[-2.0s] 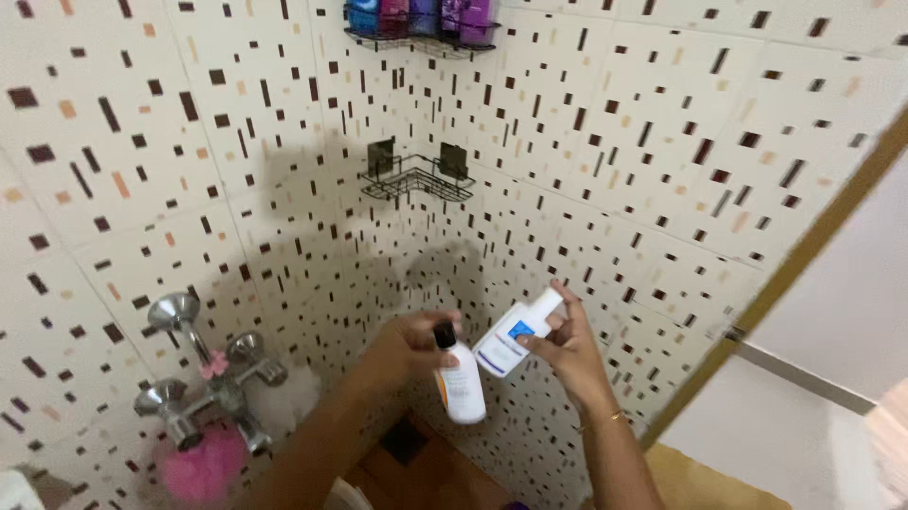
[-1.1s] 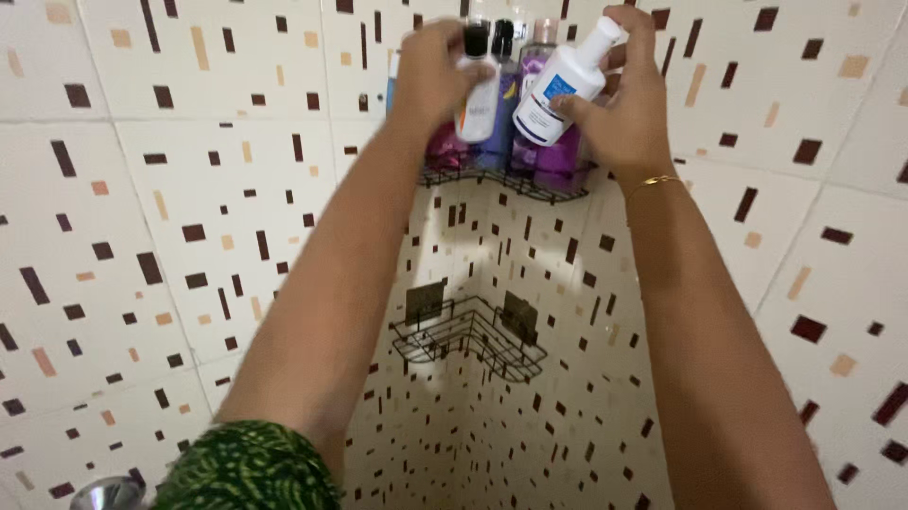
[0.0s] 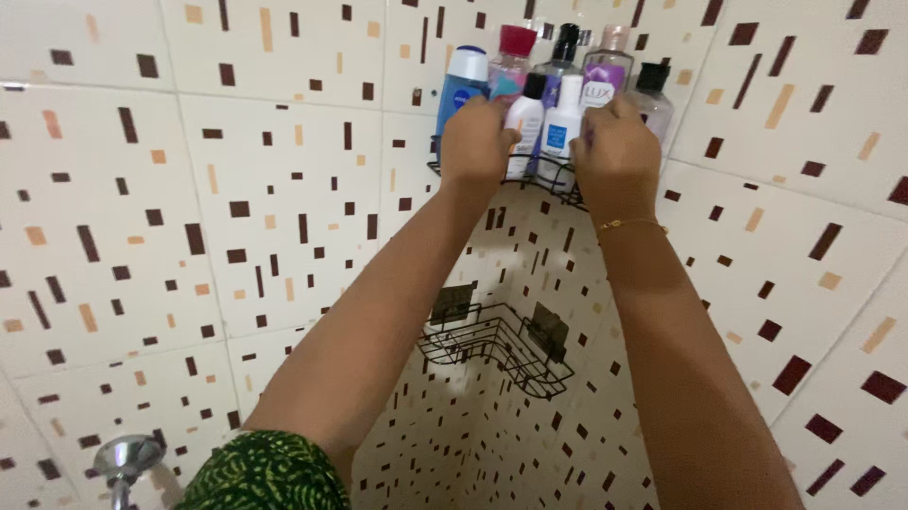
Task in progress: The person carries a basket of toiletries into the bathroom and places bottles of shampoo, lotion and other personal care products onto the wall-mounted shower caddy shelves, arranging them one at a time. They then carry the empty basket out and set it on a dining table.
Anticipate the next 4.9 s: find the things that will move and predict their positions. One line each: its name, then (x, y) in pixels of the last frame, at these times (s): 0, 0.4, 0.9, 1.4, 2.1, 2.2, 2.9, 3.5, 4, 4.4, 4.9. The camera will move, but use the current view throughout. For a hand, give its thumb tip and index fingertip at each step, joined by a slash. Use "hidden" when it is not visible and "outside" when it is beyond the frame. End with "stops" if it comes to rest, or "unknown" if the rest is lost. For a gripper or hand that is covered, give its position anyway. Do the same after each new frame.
white bottle with black cap: (525, 127) (514, 141) (522, 161) stops
left hand: (533, 123)/(518, 101) (520, 132)/(512, 109) (532, 151)/(512, 117) (456, 277)/(454, 219) unknown
right hand: (574, 143)/(584, 131) (561, 139)/(566, 132) (543, 157)/(543, 147) (484, 239)/(491, 202) outside unknown

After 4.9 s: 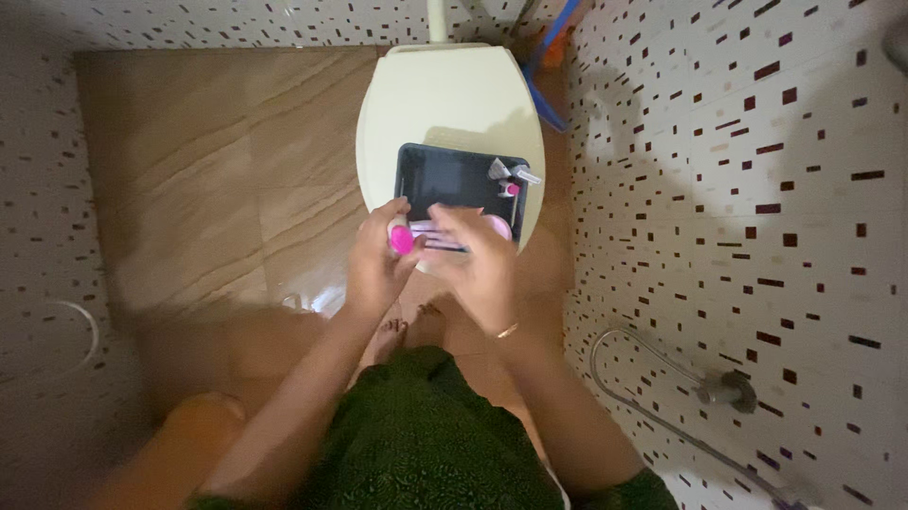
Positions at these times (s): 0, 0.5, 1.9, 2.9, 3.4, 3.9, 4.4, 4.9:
white bottle with pink cap: (400, 237) (329, 260) (394, 249) outside outside outside hidden hidden
small white tube with blue cap: (498, 170) (497, 170) (456, 218) outside outside outside hidden hidden
left hand: (420, 239)/(400, 199) (358, 267)/(332, 241) (404, 240)/(425, 233) outside outside outside unknown
right hand: (434, 242)/(443, 210) (498, 177)/(510, 166) (477, 200)/(480, 199) outside outside outside outside unknown

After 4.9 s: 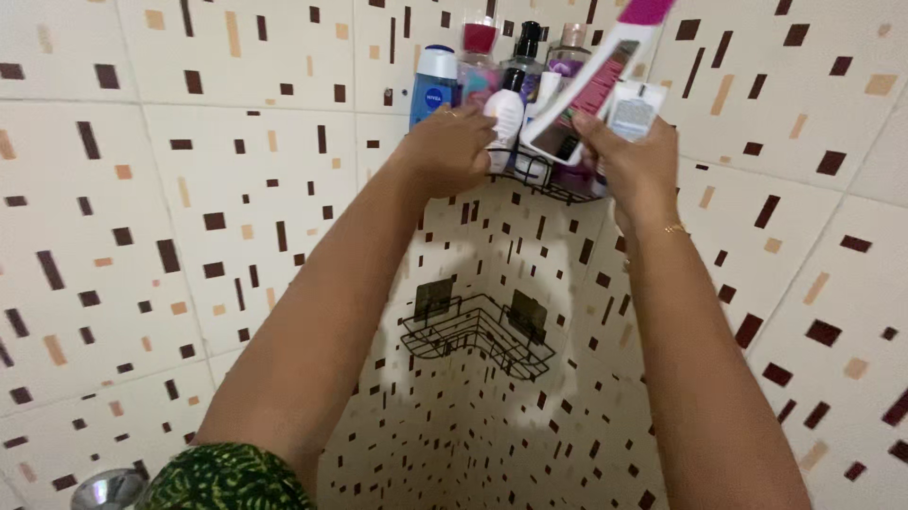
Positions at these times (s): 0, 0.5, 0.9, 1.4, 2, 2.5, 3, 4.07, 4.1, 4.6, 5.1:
white bottle with pink cap: (596, 78) (496, 85) (468, 87) (461, 103) (469, 123) (469, 123) hidden hidden hidden hidden hidden
small white tube with blue cap: (631, 118) (530, 92) (498, 95) (485, 107) (589, 120) (619, 270) (475, 377) (416, 309) (416, 310) (410, 312) (409, 315)
left hand: (507, 144)/(511, 129) (479, 126)/(473, 124) (474, 118)/(473, 76) (465, 106)/(463, 71) (454, 104)/(453, 94) (492, 250)/(482, 210) (477, 402)/(479, 390) (420, 313)/(417, 304) (419, 311)/(417, 298) (406, 314)/(400, 296) (405, 319)/(396, 305)
right hand: (576, 120)/(583, 125) (493, 97)/(500, 99) (468, 116)/(493, 112) (464, 141)/(490, 124) (559, 113)/(554, 123) (621, 256)/(611, 236) (477, 371)/(479, 368) (409, 325)/(416, 317) (407, 324)/(416, 316) (414, 337)/(421, 319) (415, 333)/(422, 313)

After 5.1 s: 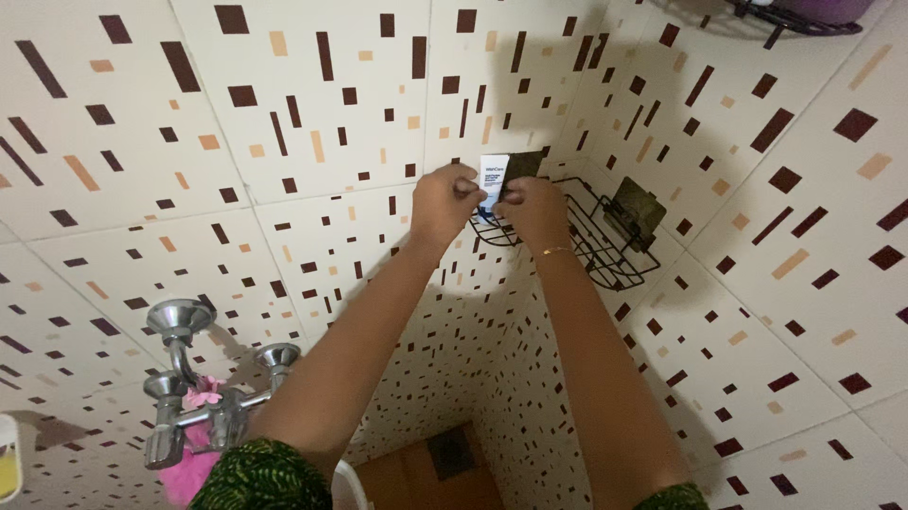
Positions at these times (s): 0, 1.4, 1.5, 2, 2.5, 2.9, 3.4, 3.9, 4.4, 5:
small white tube with blue cap: (491, 186) hidden hidden hidden hidden hidden hidden hidden hidden (514, 177)
left hand: (486, 190)/(477, 171) outside outside outside outside outside outside outside outside outside
right hand: (494, 209)/(506, 186) outside outside outside outside outside outside outside outside outside

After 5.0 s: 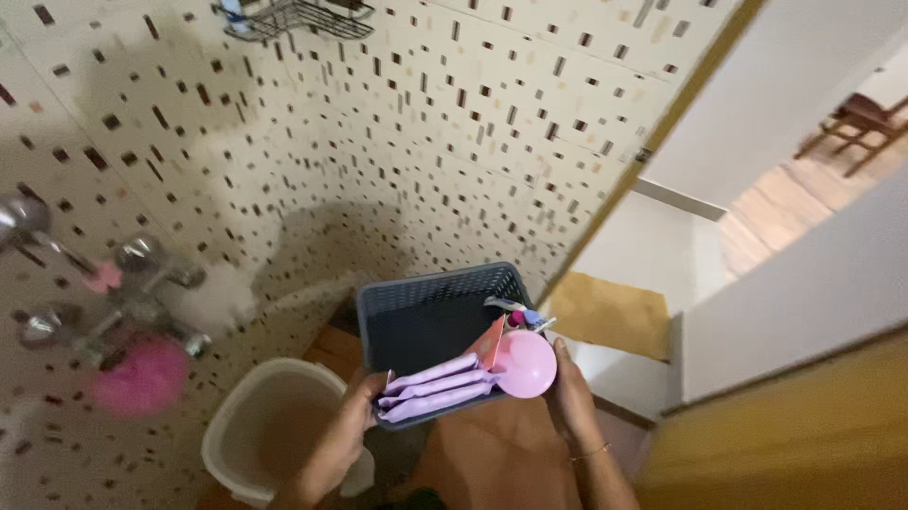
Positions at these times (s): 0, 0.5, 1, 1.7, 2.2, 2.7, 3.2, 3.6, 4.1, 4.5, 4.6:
dark grey plastic basket: (447, 340) (365, 194) (316, 181) (309, 153) (312, 154) (304, 159) (305, 155) (290, 151) (288, 172) stops
salmon pink tube: (490, 343) (490, 343) (335, 181) outside outside outside outside outside outside outside outside
left hand: (380, 374)/(394, 375) (315, 268)/(340, 272) (272, 249)/(290, 250) (247, 204)/(260, 208) (260, 218)/(268, 226) (258, 230)/(263, 237) (259, 224)/(262, 233) (243, 226)/(250, 232) (238, 246)/(245, 253) stops
right hand: (563, 344)/(532, 343) (429, 186)/(414, 164) (340, 148)/(329, 153) outside outside outside outside outside outside outside outside

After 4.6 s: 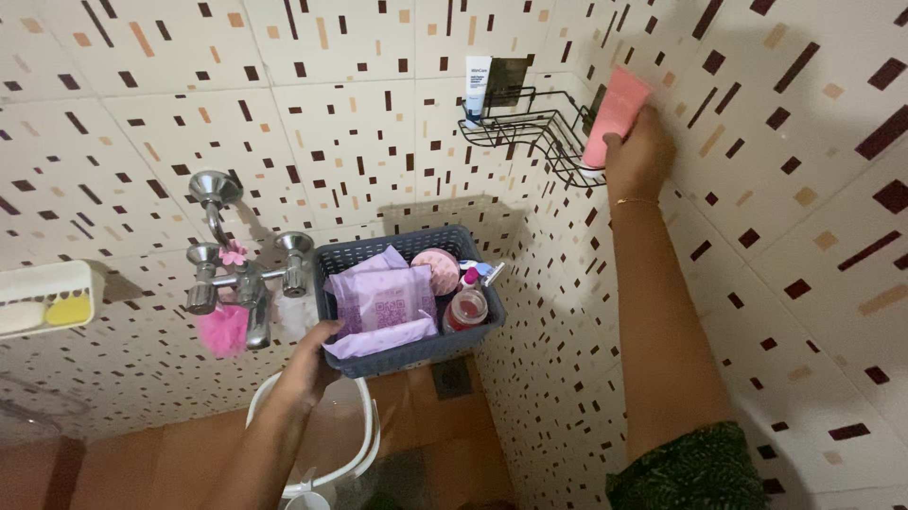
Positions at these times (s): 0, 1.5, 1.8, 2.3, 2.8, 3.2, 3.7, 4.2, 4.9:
dark grey plastic basket: (406, 300) (447, 278) (429, 275) (409, 290) (399, 289) (402, 291) (401, 294) (390, 286) (413, 266)
salmon pink tube: (614, 119) (608, 117) (562, 112) stops
bunch of lilac sanitary pads: (382, 303) (382, 303) (382, 303) (356, 298) (349, 303) (348, 304) (331, 306) (307, 291) (487, 66)
left hand: (335, 323)/(354, 322) (374, 296)/(391, 296) (366, 293)/(384, 296) (336, 310)/(358, 308) (330, 314)/(348, 312) (337, 321)/(349, 306) (330, 317)/(346, 310) (320, 311)/(343, 307) (335, 285)/(359, 282)
right hand: (603, 136)/(631, 121) (600, 135)/(633, 122) (461, 294)/(459, 246) (385, 308)/(361, 249) (385, 331)/(346, 264) (388, 343)/(357, 272) (371, 337)/(350, 269) (366, 307)/(334, 258) (530, 64)/(516, 20)

